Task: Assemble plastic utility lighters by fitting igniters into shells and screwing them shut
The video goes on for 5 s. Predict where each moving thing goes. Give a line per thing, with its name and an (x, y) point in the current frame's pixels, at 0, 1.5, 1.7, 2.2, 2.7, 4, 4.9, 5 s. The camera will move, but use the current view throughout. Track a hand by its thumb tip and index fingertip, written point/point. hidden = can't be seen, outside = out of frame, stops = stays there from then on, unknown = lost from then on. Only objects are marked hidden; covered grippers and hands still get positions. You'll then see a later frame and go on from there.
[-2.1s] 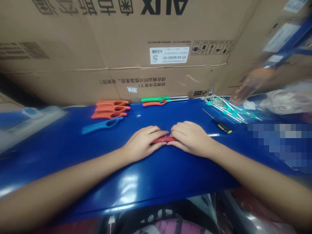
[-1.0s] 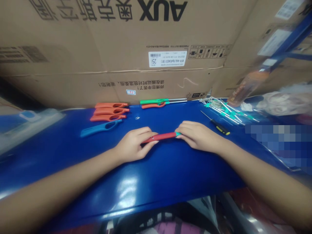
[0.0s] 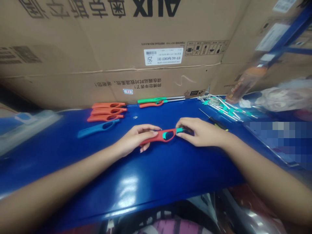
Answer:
red utility lighter: (166, 135) (172, 135) stops
black and yellow screwdriver: (214, 122) hidden (201, 111) (172, 111) (172, 110) (164, 116) (164, 118) (166, 119)
small screw: hidden hidden hidden (134, 118) (135, 117) (141, 117) (143, 119) (145, 121)
left hand: (159, 133)/(161, 130) (157, 141)/(160, 130) (159, 142)/(161, 133) (132, 120)/(134, 118) (133, 119)/(134, 120) (140, 116)/(141, 119) (140, 115)/(143, 118) (141, 115)/(146, 119)

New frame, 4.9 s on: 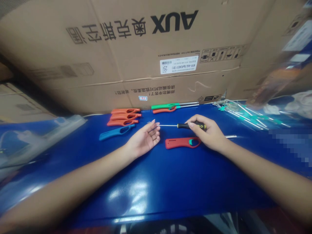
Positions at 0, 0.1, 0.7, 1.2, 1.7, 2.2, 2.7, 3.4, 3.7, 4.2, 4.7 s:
red utility lighter: (188, 142) (188, 142) (188, 142) (188, 142) (188, 142) (188, 142) (188, 142) (188, 142) (188, 142) (196, 145) (195, 146)
black and yellow screwdriver: (182, 125) (183, 126) (189, 119) (192, 122) (192, 123) (191, 123) (192, 121) (194, 124) (196, 124) (205, 126) (195, 133)
small screw: (157, 125) (160, 126) (163, 125) (164, 128) (165, 129) (166, 129) (167, 131) (170, 134) (170, 138) (180, 146) (177, 151)
left hand: (155, 121)/(158, 124) (156, 121)/(161, 125) (161, 130)/(164, 127) (162, 130)/(163, 126) (162, 130)/(164, 126) (163, 132)/(165, 127) (167, 134)/(167, 130) (170, 137)/(170, 131) (170, 139)/(169, 129) (181, 158)/(184, 146) (180, 160)/(185, 148)
right hand: (189, 123)/(187, 126) (190, 123)/(189, 127) (197, 113)/(194, 115) (198, 112)/(200, 119) (198, 113)/(199, 120) (197, 113)/(200, 120) (197, 116)/(202, 109) (200, 117)/(207, 114) (201, 116)/(209, 114) (205, 111)/(216, 113) (192, 121)/(202, 123)

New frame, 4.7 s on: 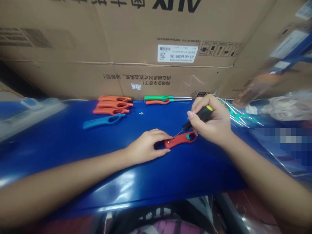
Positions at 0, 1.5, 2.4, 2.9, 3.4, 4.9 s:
black and yellow screwdriver: (189, 125) (183, 126) (182, 123) (186, 127) (183, 123) (183, 129)
small screw: (169, 142) (176, 144) hidden hidden hidden hidden
right hand: (187, 113)/(196, 115) (183, 117)/(174, 103) (189, 114)/(173, 102) (182, 116)/(179, 106) (189, 113)/(175, 101) (183, 124)/(175, 113)

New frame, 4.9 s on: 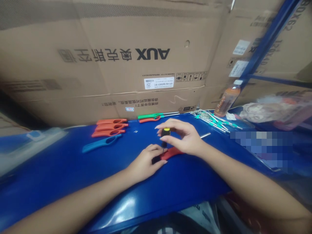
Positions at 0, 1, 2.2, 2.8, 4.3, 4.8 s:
red utility lighter: (175, 151) (176, 151) (175, 151) (164, 131) (155, 122) (155, 122)
black and yellow screwdriver: (165, 141) (162, 141) (167, 142) (202, 111) hidden hidden
left hand: (166, 161)/(169, 152) (167, 161)/(169, 152) (166, 160)/(168, 155) (149, 138)/(155, 135) (122, 122)/(120, 123) (120, 129)/(118, 129)
right hand: (164, 137)/(157, 130) (165, 137)/(153, 129) (163, 138)/(159, 133) (195, 110)/(198, 109) (189, 119)/(186, 117) (183, 125)/(180, 124)

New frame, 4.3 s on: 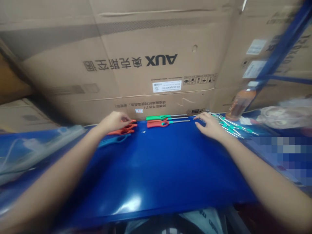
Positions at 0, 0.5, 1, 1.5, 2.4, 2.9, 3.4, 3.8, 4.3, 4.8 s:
orange lighter shell half: (125, 125) (125, 125) (171, 145) (171, 145) (170, 145) (170, 144) (168, 142) stops
left hand: (131, 123)/(130, 123) (130, 129)/(127, 129) (169, 149)/(168, 152) (162, 149)/(162, 139) (159, 153)/(165, 143) (160, 153)/(168, 149) (162, 150)/(166, 145) (164, 158)/(166, 150) (163, 158)/(166, 149) (163, 154)/(165, 149)
right hand: (196, 122)/(194, 120) (189, 128)/(186, 127) (175, 149)/(170, 141) (180, 149)/(183, 147) (183, 156)/(183, 153) (180, 151)/(178, 148) (179, 148)/(176, 146) (179, 149)/(177, 145) (193, 125)/(192, 125) (219, 127)/(218, 125)

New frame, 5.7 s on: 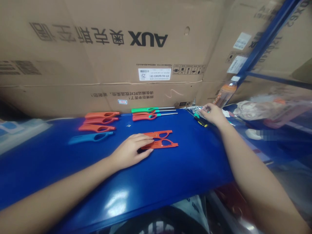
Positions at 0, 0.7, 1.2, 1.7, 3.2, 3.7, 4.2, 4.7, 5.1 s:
metal igniter tube with green collar and wire: (203, 110) (199, 113) (197, 111) (198, 110) (187, 140) (187, 139) (188, 141) (185, 142) (181, 144)
left hand: (151, 150)/(156, 142) (181, 115)/(184, 111) (192, 110)/(192, 106) unknown
right hand: (200, 111)/(202, 111) (196, 115)/(199, 117) (198, 115)/(200, 117) (198, 112)/(197, 113) (179, 141)/(176, 143) (179, 141)/(177, 142) (179, 144)/(176, 145) (179, 145)/(175, 146) (180, 144)/(181, 149)

